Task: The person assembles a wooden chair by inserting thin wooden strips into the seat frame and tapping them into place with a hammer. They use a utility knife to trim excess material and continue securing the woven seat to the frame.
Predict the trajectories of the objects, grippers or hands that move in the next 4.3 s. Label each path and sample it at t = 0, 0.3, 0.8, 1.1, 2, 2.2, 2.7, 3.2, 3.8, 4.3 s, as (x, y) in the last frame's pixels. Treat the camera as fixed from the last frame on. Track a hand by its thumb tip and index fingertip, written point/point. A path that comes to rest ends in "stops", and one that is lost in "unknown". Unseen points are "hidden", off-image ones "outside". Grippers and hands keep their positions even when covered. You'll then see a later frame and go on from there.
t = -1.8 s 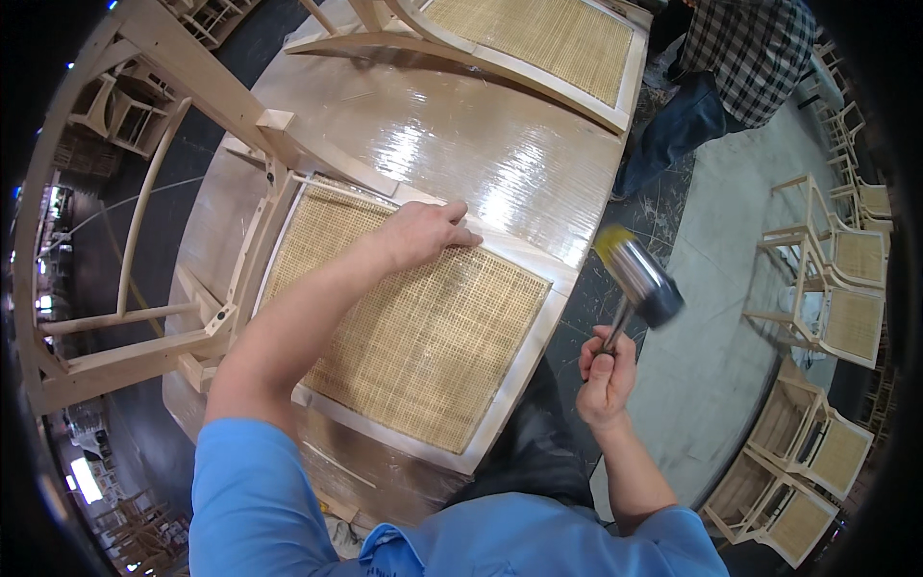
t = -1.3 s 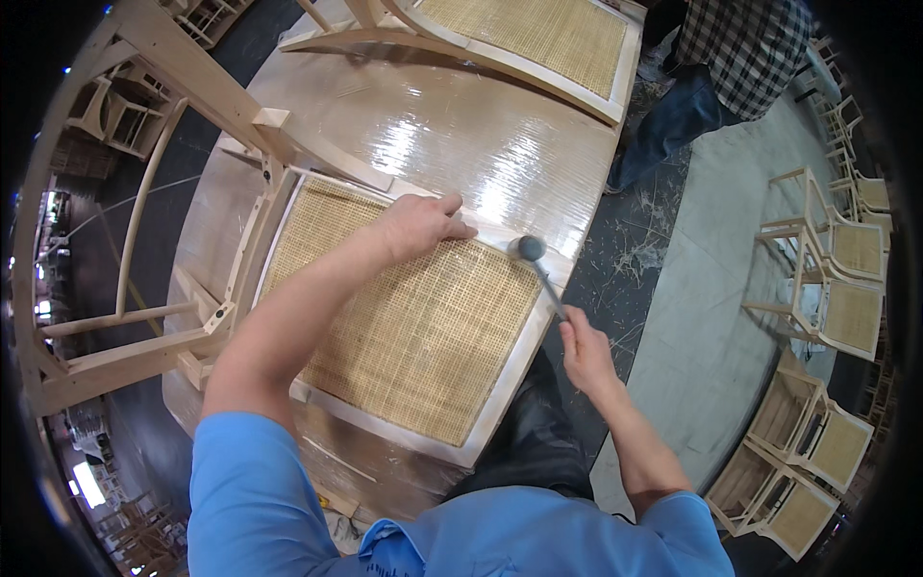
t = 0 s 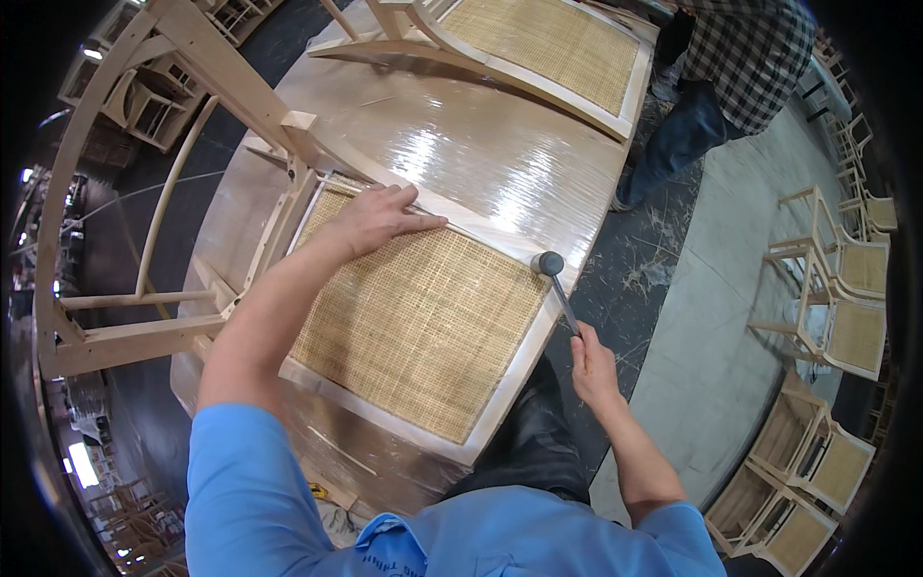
mallet with yellow and black head: (558, 288) (640, 269) (544, 271) (639, 308) (560, 248) (545, 265) (510, 237) (526, 215) (549, 227) (526, 179)
left hand: (407, 219)/(445, 221) (404, 217)/(440, 223) (418, 210)/(453, 217) (412, 215)/(446, 219) (376, 208)/(415, 212) (390, 205)/(427, 209) (383, 206)/(421, 211) (382, 205)/(422, 207) (394, 213)/(410, 190) (350, 175)/(335, 175)
right hand: (575, 337)/(575, 323) (590, 320)/(584, 309) (567, 314)/(569, 307) (598, 333)/(595, 322) (572, 309)/(570, 301) (548, 306)/(553, 297) (539, 282)/(542, 279) (526, 279)/(524, 269) (568, 270)/(567, 267) (550, 205)/(556, 192)

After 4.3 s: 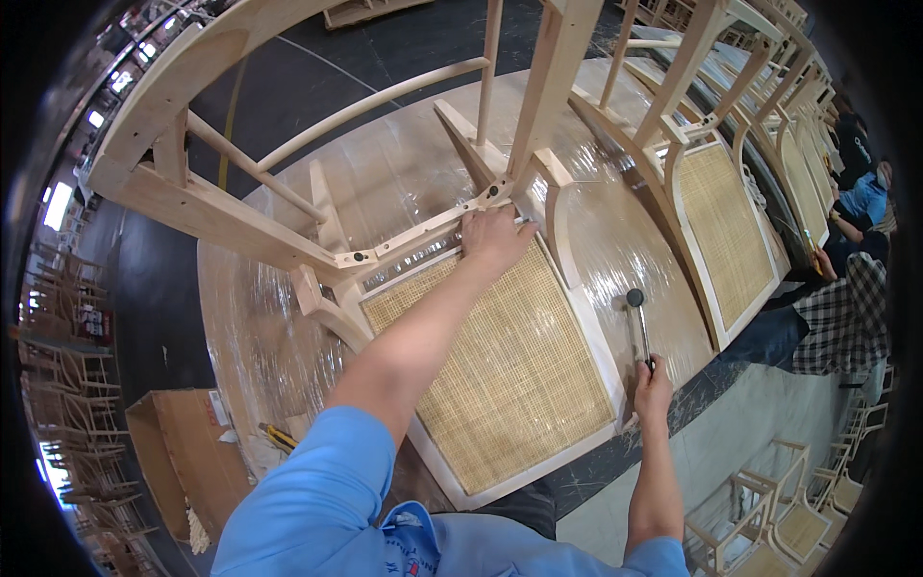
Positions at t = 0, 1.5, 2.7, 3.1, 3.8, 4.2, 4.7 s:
thin wooden strip: (573, 312) (559, 292) (561, 292) (560, 293) (562, 294) (554, 295) (550, 295)
left hand: (531, 229)/(513, 213) (529, 234)/(508, 223) (535, 233)/(510, 230) (537, 232)/(511, 226) (521, 228)/(521, 219) (498, 228)/(498, 220) (573, 361)/(584, 329)
right hand: (641, 362)/(650, 355) (551, 284)/(566, 290) (551, 283)/(566, 289) (550, 282)/(567, 289) (546, 287)/(562, 290) (539, 271)/(541, 262) (533, 270)/(537, 257)

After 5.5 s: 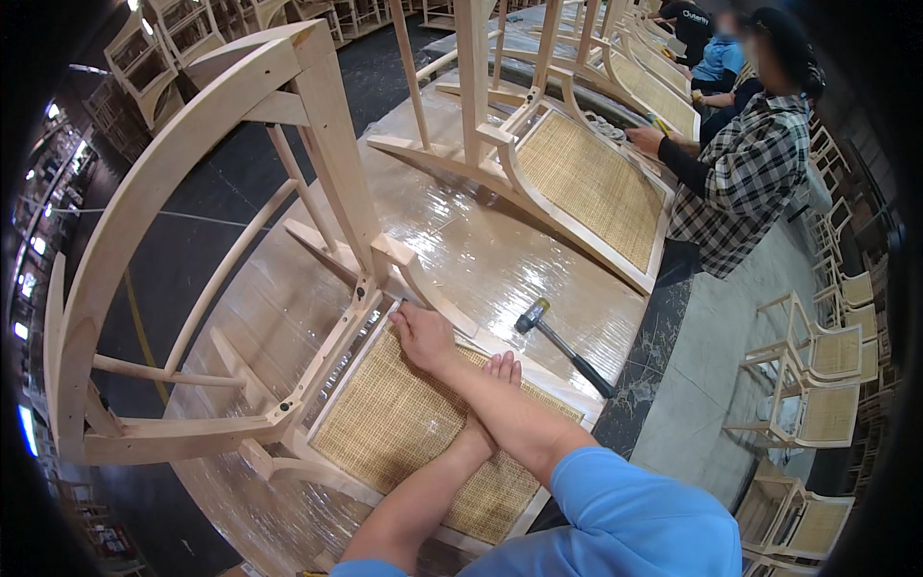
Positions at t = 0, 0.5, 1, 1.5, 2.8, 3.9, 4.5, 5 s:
left hand: (524, 399)/(514, 362) (531, 405)/(518, 370) (534, 402)/(519, 363) (414, 347)/(400, 326) (427, 337)/(401, 305) (424, 337)/(399, 303) (429, 337)/(408, 302) (428, 327)/(411, 299)
right hand: (393, 316)/(403, 322) (387, 325)/(396, 340) (396, 324)/(404, 336) (469, 350)/(469, 343) (645, 272)/(671, 256) (586, 326)/(588, 317) (472, 346)/(474, 338) (476, 341)/(480, 336)

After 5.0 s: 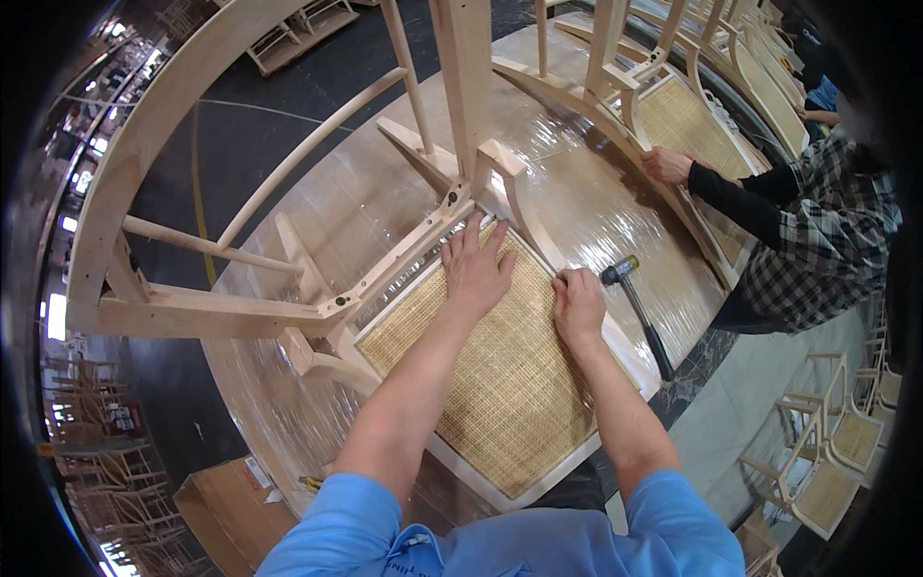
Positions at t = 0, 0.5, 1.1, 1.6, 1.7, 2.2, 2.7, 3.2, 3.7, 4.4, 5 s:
mallet with yellow and black head: (636, 307) (636, 307) (636, 307) (636, 307) (636, 307) (636, 307) (636, 307) (636, 307) (636, 307) (634, 306) (544, 257)
left hand: (508, 252)/(497, 219) (490, 223)/(486, 215) (572, 369)/(581, 334) (578, 352)/(588, 315) (582, 362)/(592, 328) (594, 364)/(589, 322) (493, 263)/(479, 246) (508, 228)/(486, 226) stops
right hand: (554, 279)/(559, 275) (521, 264)/(521, 237) (485, 224)/(494, 225) (485, 225)/(488, 231) (493, 225)/(492, 236) (487, 242)/(497, 258) (543, 271)/(545, 263) (553, 276)/(556, 272) (555, 278)/(560, 275) (642, 323)/(654, 321) (570, 294)/(569, 284)

